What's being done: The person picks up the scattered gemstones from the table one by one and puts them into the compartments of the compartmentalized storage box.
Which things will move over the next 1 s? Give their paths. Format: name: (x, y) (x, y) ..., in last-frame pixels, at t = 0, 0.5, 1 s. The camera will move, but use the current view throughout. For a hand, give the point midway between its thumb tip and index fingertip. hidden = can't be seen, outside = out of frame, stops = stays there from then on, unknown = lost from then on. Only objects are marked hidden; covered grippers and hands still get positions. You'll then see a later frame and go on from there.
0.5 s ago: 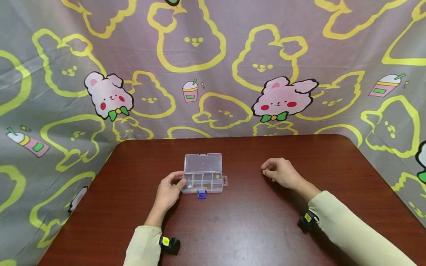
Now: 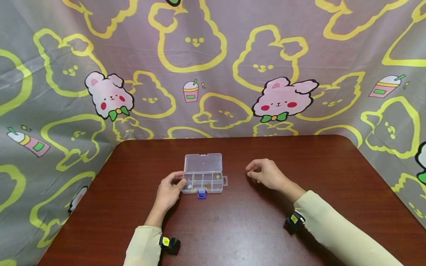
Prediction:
small gemstone: (247, 173) (233, 176) (221, 179)
right hand: (247, 174) (234, 177) (221, 181)

